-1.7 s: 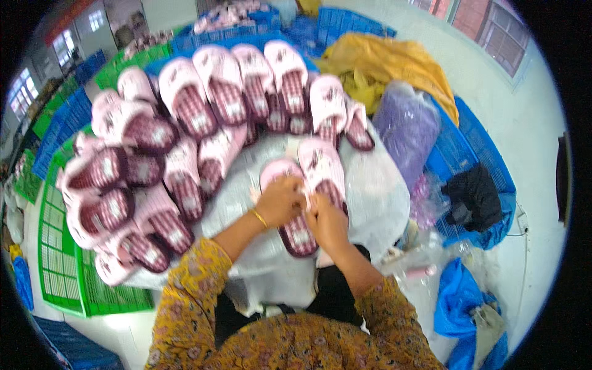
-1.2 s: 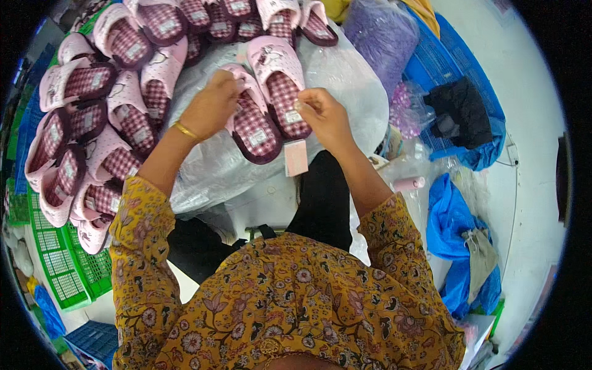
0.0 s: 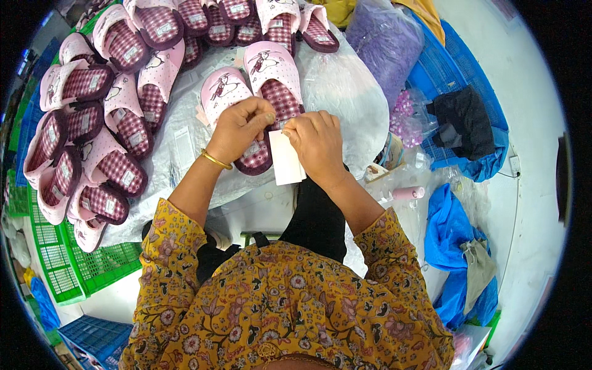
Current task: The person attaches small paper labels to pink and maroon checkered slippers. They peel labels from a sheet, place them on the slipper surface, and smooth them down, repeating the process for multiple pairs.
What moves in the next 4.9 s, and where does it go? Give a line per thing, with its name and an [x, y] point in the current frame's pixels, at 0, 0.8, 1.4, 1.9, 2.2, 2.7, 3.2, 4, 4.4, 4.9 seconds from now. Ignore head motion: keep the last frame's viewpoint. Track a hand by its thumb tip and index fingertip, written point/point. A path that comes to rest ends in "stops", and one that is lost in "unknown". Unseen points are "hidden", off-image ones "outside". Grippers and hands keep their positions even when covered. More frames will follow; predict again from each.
pair of pink checkered slippers: [256, 104] [256, 104] [256, 104] [256, 104] [256, 104] [262, 104] outside hidden hidden hidden
pair of pink checkered slippers: [138, 27] [138, 27] [138, 27] [138, 27] [138, 27] [138, 27] [138, 27] [139, 34] [225, 123] [226, 123]
bunch of pink and white hang tags: [286, 157] [277, 154] [276, 157] [276, 158] [276, 149] [275, 151] outside hidden hidden hidden
left hand: [270, 115]/[272, 116] [272, 127]/[276, 121] [270, 129]/[273, 126] [269, 129]/[270, 123] [257, 122]/[257, 114] [200, 142]/[197, 140] [202, 151]/[199, 148] [191, 149]/[185, 145] [172, 149]/[168, 137] [182, 138]/[180, 130]
right hand: [285, 134]/[292, 129] [283, 128]/[289, 124] [282, 132]/[284, 127] [281, 131]/[283, 128] [276, 128]/[283, 123] [264, 101]/[263, 80] unknown

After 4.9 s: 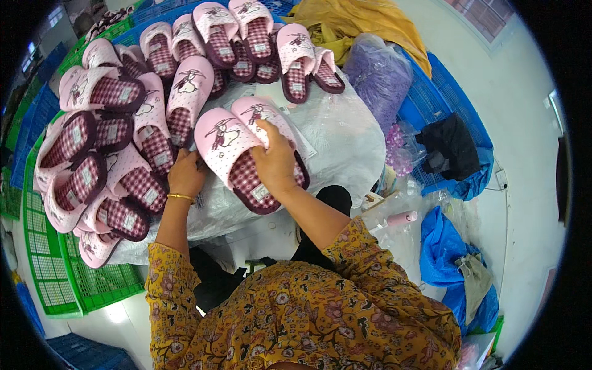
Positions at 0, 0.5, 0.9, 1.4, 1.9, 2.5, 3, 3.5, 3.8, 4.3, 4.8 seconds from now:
pink paper hang tag: hidden hidden hidden hidden hidden [267, 97] [262, 92] [265, 89] [262, 87] [286, 152] [326, 134]
left hand: [201, 165]/[199, 157] [184, 168]/[182, 160] [193, 179]/[190, 171] [197, 182]/[193, 175] [199, 185]/[196, 177] [200, 185]/[197, 178] [200, 184]/[197, 178] [198, 182]/[195, 176] [211, 167]/[205, 156] [286, 142]/[283, 147] [330, 122]/[326, 126]
right hand: [258, 146]/[260, 122] [267, 116]/[267, 108] [262, 98]/[255, 97] [273, 101]/[262, 96] [267, 97]/[259, 93] [270, 98]/[261, 95] [246, 85]/[248, 81] [254, 72]/[258, 70] [257, 73]/[264, 74] [333, 159]/[340, 150] [336, 174]/[341, 175]

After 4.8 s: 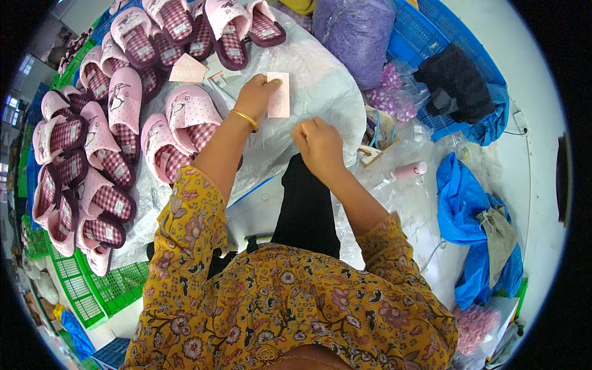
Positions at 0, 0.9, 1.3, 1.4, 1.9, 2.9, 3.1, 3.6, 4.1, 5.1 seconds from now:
pink paper hang tag: [278, 94] [296, 164] [274, 130] [273, 130] [281, 135] [284, 196] [286, 202] [264, 229] [275, 168] hidden
long white printed label: hidden hidden hidden hidden hidden hidden [231, 109] [231, 109] [231, 109] [271, 167]
thin plastic tag string: hidden hidden [304, 193] [299, 197] [306, 204] [308, 219] [308, 212] [274, 205] [256, 128] hidden
left hand: [277, 80]/[277, 85] [299, 153]/[302, 152] [266, 127]/[263, 134] [263, 127]/[260, 133] [269, 134]/[270, 133] [288, 190]/[282, 187] [288, 190]/[282, 188] [255, 188]/[250, 186] [214, 161]/[209, 156] [269, 167]/[274, 170]
right hand: [293, 139]/[299, 140] [315, 146]/[316, 145] [316, 149]/[310, 143] [307, 159]/[304, 150] [297, 162]/[297, 158] [293, 194]/[295, 187] [296, 195]/[297, 189] [270, 190]/[270, 183] [263, 124]/[267, 123] [305, 188]/[308, 186]

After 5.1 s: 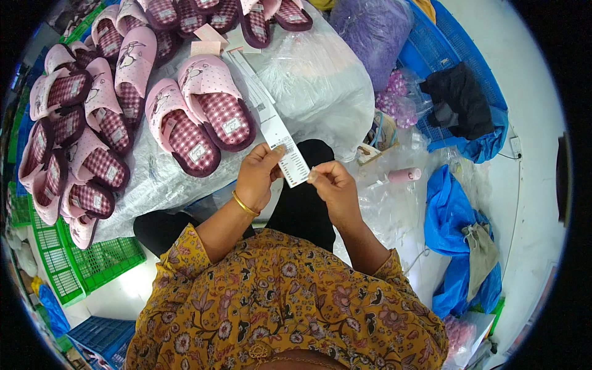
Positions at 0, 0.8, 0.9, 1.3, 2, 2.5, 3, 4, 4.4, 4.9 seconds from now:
long white printed label: [283, 148] [280, 175] [282, 177] [273, 182] [288, 183] [268, 195] [246, 207] [237, 181] [226, 187] [193, 201]
small white printed label: hidden hidden hidden hidden hidden hidden hidden [174, 146] [153, 169] [179, 189]
left hand: [280, 148]/[284, 152] [282, 189]/[281, 181] [280, 182]/[277, 175] [274, 171]/[272, 170] [281, 187]/[280, 184] [268, 182]/[264, 181] [169, 147]/[163, 146] [167, 149]/[166, 144] [147, 176]/[148, 182] [169, 203]/[166, 203]
right hand: [313, 173]/[315, 172] [293, 183]/[296, 177] [293, 183]/[297, 177] [293, 177]/[296, 167] [289, 184]/[291, 179] [279, 190]/[281, 182] [253, 186]/[256, 180] [252, 186]/[255, 180] [231, 193]/[232, 187] [186, 186]/[187, 164]

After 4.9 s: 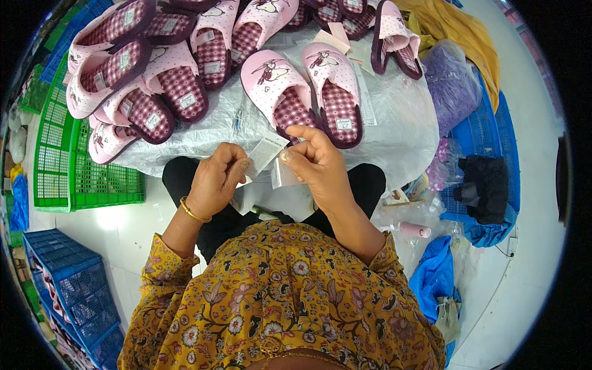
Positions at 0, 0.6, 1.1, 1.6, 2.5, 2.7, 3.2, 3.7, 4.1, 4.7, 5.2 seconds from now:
long white printed label: [285, 173] [291, 184] [291, 199] [301, 188] [323, 180] [323, 182] [323, 180] [327, 174] [332, 171] [326, 177] hidden
small white printed label: [265, 154] [252, 197] [285, 177] [299, 186] [322, 179] [322, 180] [323, 178] [326, 173] hidden hidden hidden
left hand: [246, 162]/[241, 161] [258, 178]/[255, 173] [276, 170]/[275, 168] [296, 117]/[295, 112] [292, 36]/[287, 36] [294, 33]/[287, 32] [290, 31]/[288, 30] [334, 45]/[334, 38] [331, 56]/[329, 50] [322, 47]/[326, 49] [318, 32]/[309, 33]
right hand: [284, 155]/[289, 136] [288, 166]/[288, 157] [295, 186]/[297, 176] [310, 180]/[310, 173] [336, 181]/[336, 178] [335, 183]/[333, 180] [333, 183]/[333, 179] [335, 180]/[335, 178] [340, 180]/[340, 178] [328, 175]/[326, 173] [326, 175]/[324, 173]

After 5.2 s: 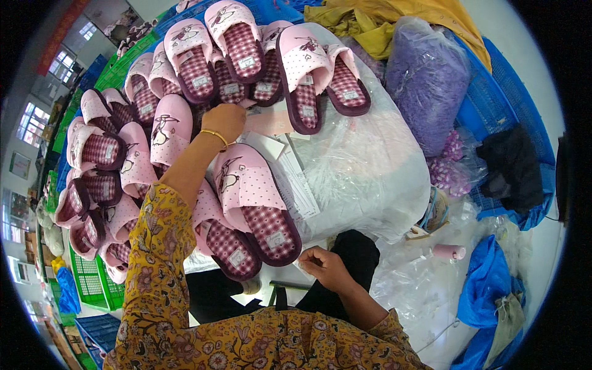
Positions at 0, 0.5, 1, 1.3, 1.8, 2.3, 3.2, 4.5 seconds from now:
long white printed label: hidden hidden hidden hidden hidden hidden [291, 277] [213, 296]
small white printed label: hidden hidden hidden hidden hidden hidden [290, 277] [212, 297]
left hand: [242, 112]/[237, 115] [229, 125]/[229, 124] [248, 118]/[241, 120] [250, 117]/[243, 117] [250, 115]/[246, 116] [250, 119]/[248, 116] [173, 224]/[169, 228] [176, 252]/[176, 246]
right hand: [300, 264]/[301, 259] [299, 264]/[300, 261] [299, 264]/[300, 261] [298, 263]/[299, 260] [298, 264]/[299, 261] [297, 263]/[298, 259] [298, 278]/[298, 272] [211, 279]/[211, 266]

